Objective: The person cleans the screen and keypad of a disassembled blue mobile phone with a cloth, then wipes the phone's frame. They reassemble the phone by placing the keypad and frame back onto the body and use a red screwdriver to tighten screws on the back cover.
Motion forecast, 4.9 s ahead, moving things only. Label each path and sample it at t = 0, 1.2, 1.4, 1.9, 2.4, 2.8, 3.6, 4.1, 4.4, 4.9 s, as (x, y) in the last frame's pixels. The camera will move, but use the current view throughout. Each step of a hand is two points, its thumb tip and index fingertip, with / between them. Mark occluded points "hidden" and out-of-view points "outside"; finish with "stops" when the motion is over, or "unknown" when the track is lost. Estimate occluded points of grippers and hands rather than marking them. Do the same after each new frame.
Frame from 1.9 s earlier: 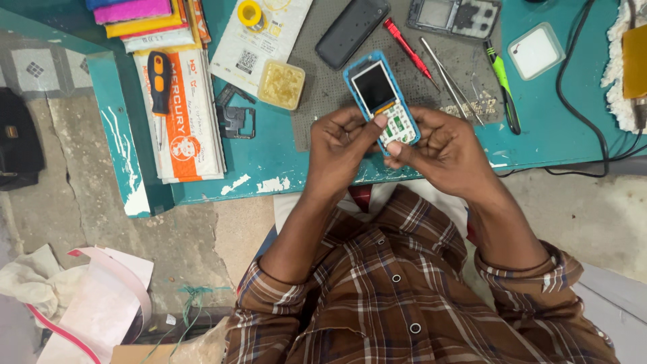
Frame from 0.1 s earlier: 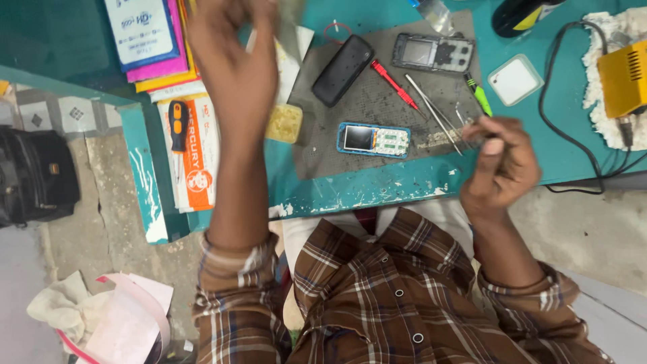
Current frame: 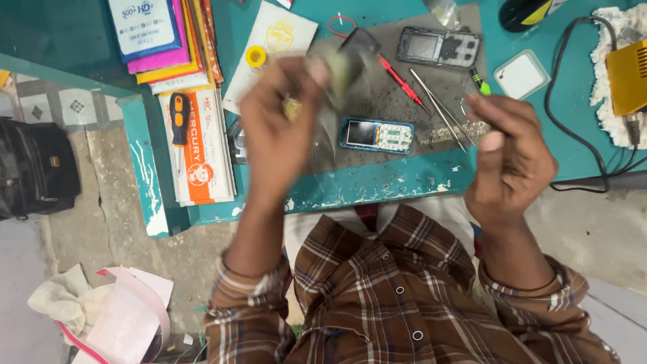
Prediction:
blue phone body: (377, 135) (388, 128) (390, 129) (395, 130) stops
pale green cleaning cloth: (336, 81) (435, 195) (413, 172) (390, 149) (387, 144) (386, 144) (398, 156) (409, 150) (392, 160) (386, 153)
left hand: (319, 74)/(311, 87) (375, 152)/(359, 104) (379, 155)/(352, 113) (374, 162)/(354, 117) (379, 167)/(350, 115) (378, 167)/(344, 109) stops
right hand: (479, 134)/(474, 108) (429, 180)/(428, 172) (429, 177)/(414, 154) (405, 169)/(385, 148) (403, 163)/(381, 143) (401, 166)/(382, 145) (408, 176)/(397, 155) (421, 173)/(396, 142) (412, 177)/(397, 156) (407, 169)/(374, 143)

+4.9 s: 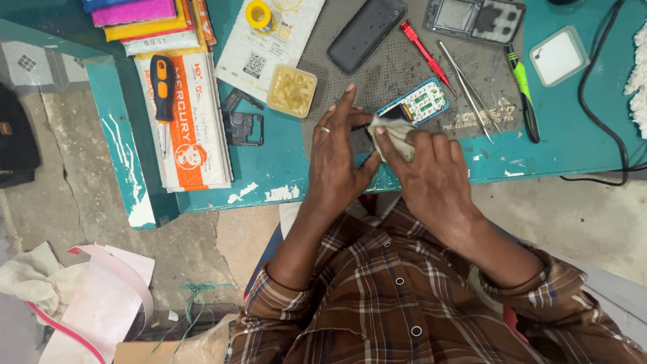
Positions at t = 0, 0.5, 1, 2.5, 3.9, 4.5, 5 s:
pale green cleaning cloth: (393, 134) (417, 117) (401, 125) (417, 133) (412, 138) (393, 125) (419, 124)
left hand: (384, 151)/(348, 87) (386, 148)/(336, 79) (383, 149)/(330, 82) stops
right hand: (415, 153)/(382, 123) (420, 146)/(397, 111) (419, 156)/(384, 125) (420, 149)/(397, 120) (425, 168)/(387, 132) (409, 155)/(376, 123) (430, 156)/(409, 116)

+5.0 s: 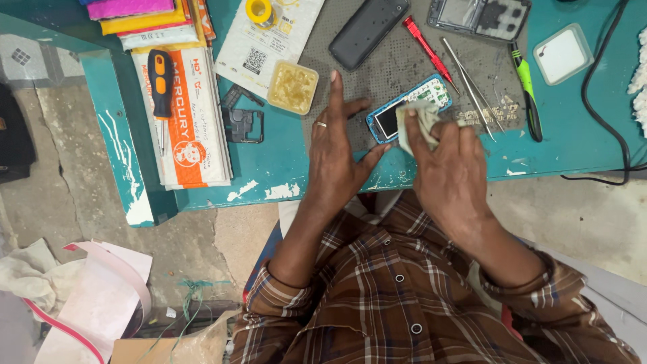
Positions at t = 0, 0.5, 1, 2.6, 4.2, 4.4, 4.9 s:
pale green cleaning cloth: (420, 121) (402, 135) (396, 127) (395, 120) (565, 135) (531, 53) (536, 101)
black phone front frame: (478, 15) (478, 15) (478, 15) (478, 15) outside outside (363, 76)
left hand: (389, 148)/(329, 78) (385, 146)/(336, 79) (378, 147)/(335, 77) (385, 148)/(334, 76) outside outside (382, 73)/(369, 49)
right hand: (430, 155)/(410, 114) (414, 163)/(392, 130) (410, 161)/(384, 123) (413, 143)/(389, 112) (538, 132)/(528, 100) (497, 35)/(492, 9) (508, 92)/(519, 51)

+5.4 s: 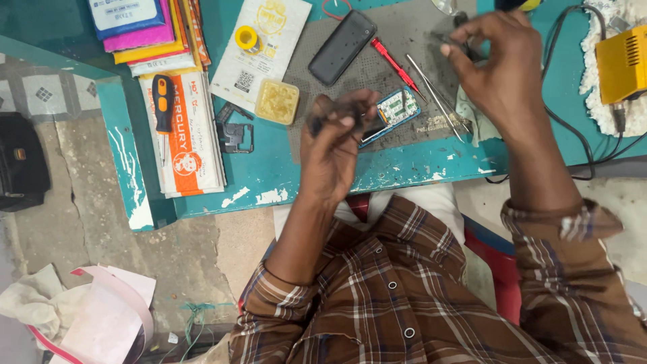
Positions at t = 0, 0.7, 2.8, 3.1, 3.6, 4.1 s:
black phone front frame: (339, 116) (379, 122) (367, 170) (369, 176) (363, 182) (375, 171)
rubber phone keypad: (452, 42) (404, 135) (373, 191) (370, 202) (359, 214) (367, 204)
left hand: (349, 117)/(336, 107) (388, 127)/(371, 100) (380, 178)/(382, 139) (384, 185)/(387, 138) (375, 191)/(384, 135) (388, 183)/(383, 108)
right hand: (449, 53)/(465, 40) (420, 163)/(419, 156) (495, 10)/outside (439, 123)/(448, 95) (434, 155)/(437, 106) (444, 108)/(420, 51)

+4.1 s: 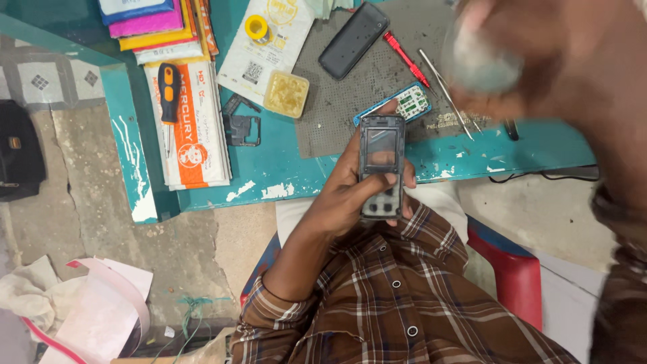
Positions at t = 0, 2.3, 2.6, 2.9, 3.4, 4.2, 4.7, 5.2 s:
pale green cleaning cloth: (330, 7) hidden (539, 80) (415, 157) (383, 188) (389, 186) (390, 183) (382, 193)
black phone front frame: (381, 168) (352, 181) (365, 178) (382, 184) (386, 187) (384, 185) (380, 183) (387, 188)
rubber phone keypad: (380, 200) (355, 211) (365, 209) (381, 216) (386, 226) (382, 221) (378, 218) (382, 224)
left hand: (395, 180)/(392, 104) (367, 190)/(355, 122) (380, 189)/(372, 117) (394, 201)/(397, 137) (399, 210)/(406, 159) (392, 203)/(395, 137) (391, 211)/(402, 142) (391, 209)/(401, 143)

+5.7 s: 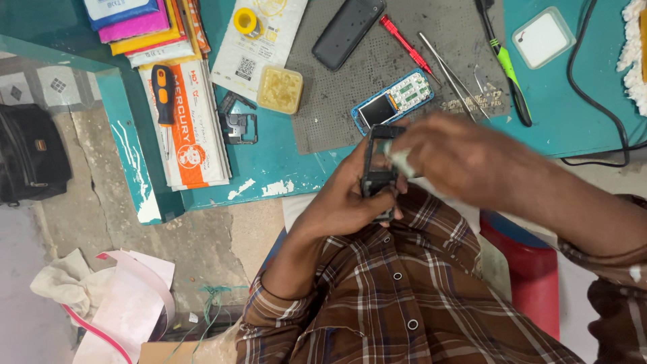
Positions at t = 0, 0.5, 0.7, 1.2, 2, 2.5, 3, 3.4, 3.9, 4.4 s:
blue phone body: (392, 102) (392, 102) (392, 102) (392, 102) (392, 102) (392, 102) (392, 102) (392, 102) (388, 101) (368, 109)
pale green cleaning cloth: (404, 164) (401, 158) (390, 182) (396, 156) (382, 181) (388, 185) hidden hidden hidden hidden
black phone front frame: (382, 173) (386, 177) (385, 179) (384, 178) (383, 180) (380, 176) (304, 160) (374, 161) (500, 115) (489, 108)
rubber phone keypad: (380, 202) (384, 206) (383, 209) (382, 208) (381, 215) (351, 198) (323, 181) (388, 183) (499, 142) (487, 138)
left hand: (394, 199)/(403, 127) (397, 202)/(400, 124) (394, 206)/(408, 129) (399, 202)/(406, 130) (394, 199)/(399, 128) (392, 198)/(385, 120) (322, 160)/(292, 110) (379, 160)/(346, 112) (375, 128)/(340, 66) (349, 136)/(310, 82)
right hand: (411, 167)/(415, 166) (403, 163)/(411, 158) (419, 197)/(411, 187) (425, 177)/(414, 169) (395, 186)/(404, 179) (408, 189)/(397, 172) unknown

